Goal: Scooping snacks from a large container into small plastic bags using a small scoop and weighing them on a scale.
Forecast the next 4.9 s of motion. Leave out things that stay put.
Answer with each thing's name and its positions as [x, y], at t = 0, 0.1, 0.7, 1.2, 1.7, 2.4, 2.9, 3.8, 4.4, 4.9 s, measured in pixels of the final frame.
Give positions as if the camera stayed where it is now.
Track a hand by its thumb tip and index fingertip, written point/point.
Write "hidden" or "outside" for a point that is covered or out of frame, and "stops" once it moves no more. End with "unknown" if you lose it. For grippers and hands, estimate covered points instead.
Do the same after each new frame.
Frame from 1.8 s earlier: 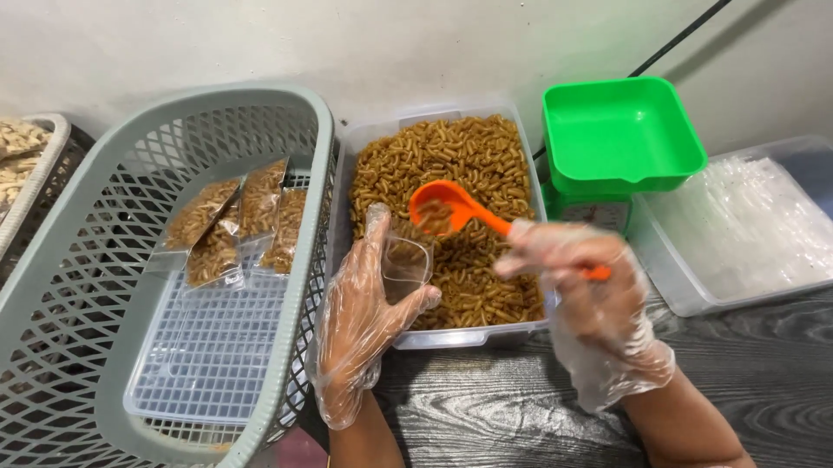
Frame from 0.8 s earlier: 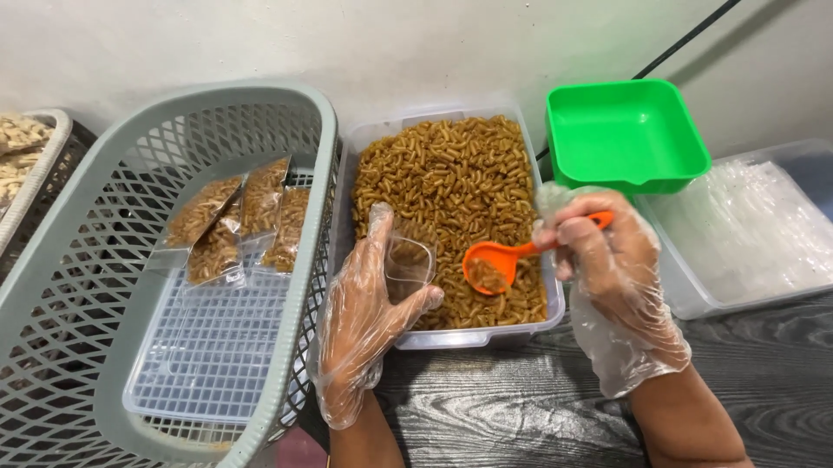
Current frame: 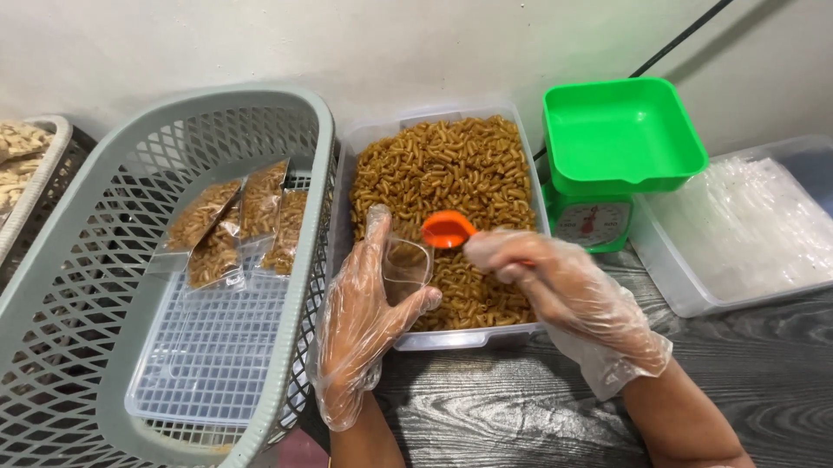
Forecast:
small orange plastic scoop: [471, 237] [465, 257] [521, 229] [486, 207] [494, 260] [472, 225] [441, 271] [488, 216] [455, 267] [527, 237]
right hand: [494, 264]/[482, 262] [485, 271]/[475, 272] [598, 238]/[588, 229] [541, 258]/[522, 249] [529, 247]/[521, 255] [556, 291]/[541, 282] [491, 288]/[474, 292] [583, 263]/[556, 252] [496, 275]/[478, 270] [605, 202]/[595, 206]

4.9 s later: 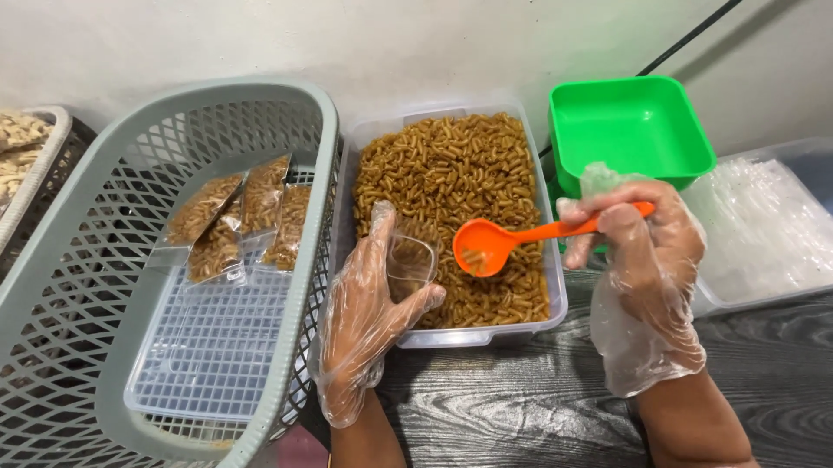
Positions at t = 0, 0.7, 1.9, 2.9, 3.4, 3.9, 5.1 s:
small orange plastic scoop: [534, 235] [492, 226] [528, 226] [505, 257] [482, 230] [458, 263] [495, 212]
right hand: [613, 201]/[603, 205] [536, 242]/[522, 237] [586, 236]/[584, 222] [531, 246]/[534, 246] [534, 293]/[531, 278] [492, 278]/[468, 283] [554, 269]/[538, 254]

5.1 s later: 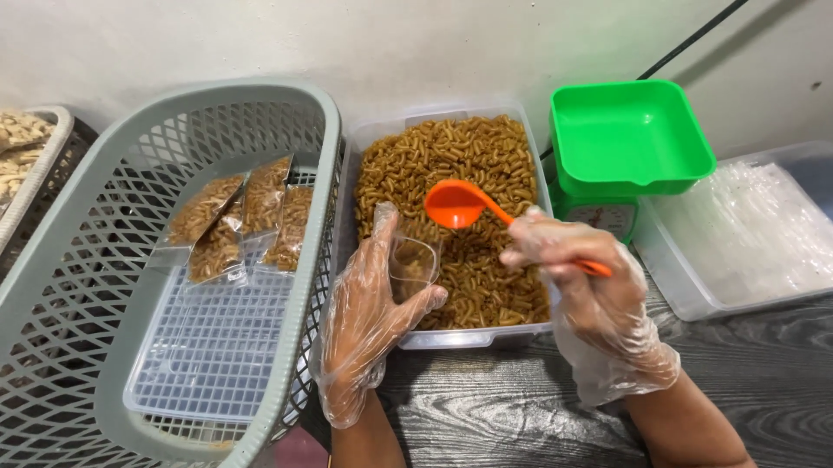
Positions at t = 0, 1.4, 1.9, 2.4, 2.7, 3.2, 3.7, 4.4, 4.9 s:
small orange plastic scoop: [498, 213] [496, 218] [490, 278] [524, 222] [476, 227] [452, 286] [523, 231] [495, 216] [489, 277]
right hand: [557, 270]/[542, 255] [549, 264]/[530, 256] [522, 259]/[517, 267] [602, 250]/[586, 229] [542, 304]/[525, 293] [498, 293]/[486, 302] [582, 217]/[578, 214] [549, 258]/[536, 247] [522, 258]/[515, 266]

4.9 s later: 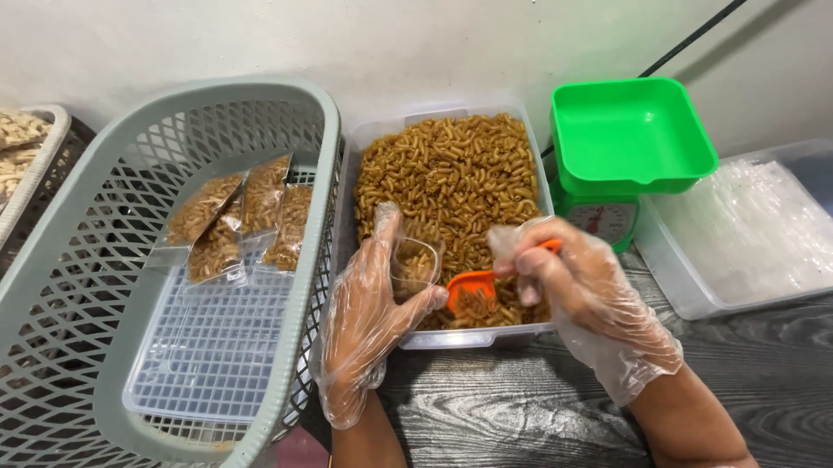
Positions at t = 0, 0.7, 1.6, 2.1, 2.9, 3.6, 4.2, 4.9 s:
small orange plastic scoop: [491, 276] [478, 232] [501, 271] [514, 217] [463, 291] [508, 216] [504, 271] [446, 347]
right hand: [524, 257]/[517, 265] [554, 309]/[531, 296] [539, 252]/[534, 262] [595, 264]/[585, 250] [501, 287]/[483, 293] [581, 279]/[575, 273] [524, 264]/[517, 260] [418, 289]/[406, 253]

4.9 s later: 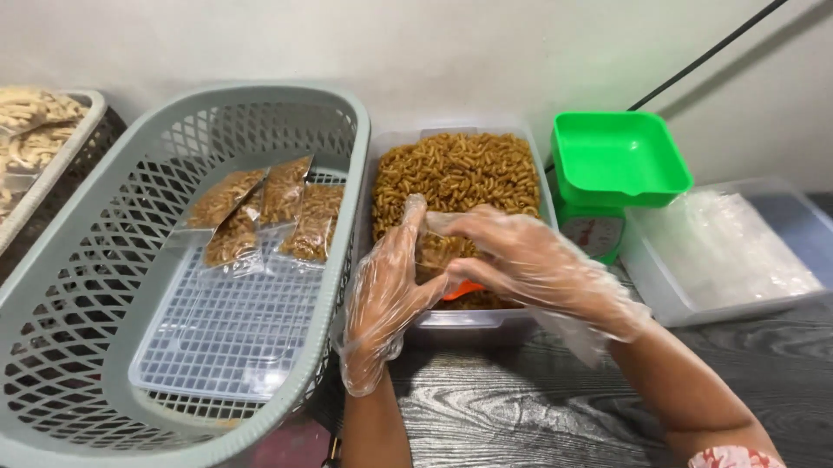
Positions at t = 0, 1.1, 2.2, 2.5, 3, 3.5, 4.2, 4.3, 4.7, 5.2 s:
small clear zip bag for snacks: [441, 247] [420, 226] [453, 231] [468, 231] [464, 208] [516, 188] [546, 192] [536, 189] [458, 221] [475, 217]
left hand: [470, 271]/[424, 197] [452, 269]/[419, 197] [455, 274]/[430, 205] [479, 292]/[449, 204] [488, 269]/[450, 216] [450, 248]/[431, 230] [450, 252]/[436, 223] [461, 261]/[437, 219] [469, 281]/[442, 198] [468, 278]/[452, 215]
right hand: [446, 265]/[436, 234] [429, 233]/[446, 237] [460, 197]/[478, 204] [478, 171]/[493, 172] [439, 254]/[437, 197] [546, 229]/[546, 210] [536, 215]/[521, 180] [508, 226]/[509, 160] [459, 228]/[451, 170] [504, 178]/[503, 170]

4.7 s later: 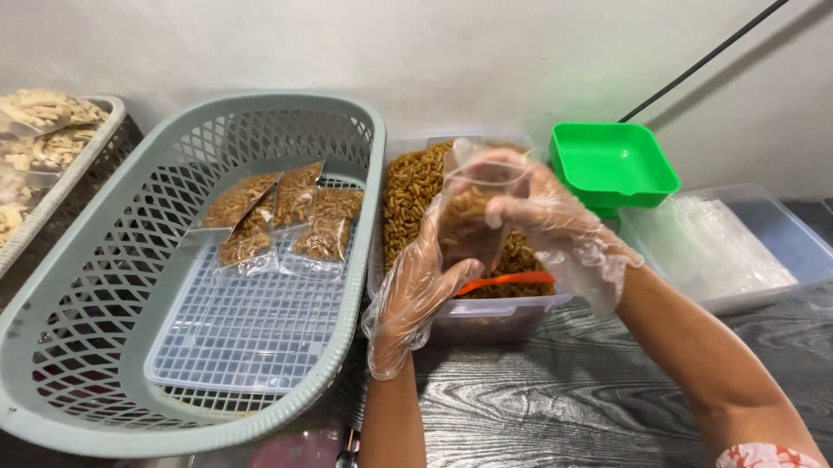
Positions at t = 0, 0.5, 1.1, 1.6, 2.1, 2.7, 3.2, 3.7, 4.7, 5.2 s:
small clear zip bag for snacks: [474, 214] [489, 212] [631, 105] [616, 171] [624, 176] [624, 176] [622, 176] [634, 143] [479, 253] [492, 252]
left hand: [487, 267]/[459, 193] [485, 265]/[468, 209] [484, 259]/[466, 216] [486, 258]/[468, 220] [492, 257]/[467, 221] [492, 259]/[465, 225] [492, 259]/[466, 225] [492, 259]/[469, 225] [468, 237]/[470, 227] [469, 242]/[470, 233]
right hand: [478, 217]/[469, 167] [517, 174]/[514, 167] [676, 52]/[669, 65] [639, 183]/[639, 182] [647, 215]/[667, 182] [638, 209]/[654, 184] [639, 203]/[648, 185] [669, 117]/[677, 121] [500, 235]/[499, 225] [517, 232]/[517, 234]

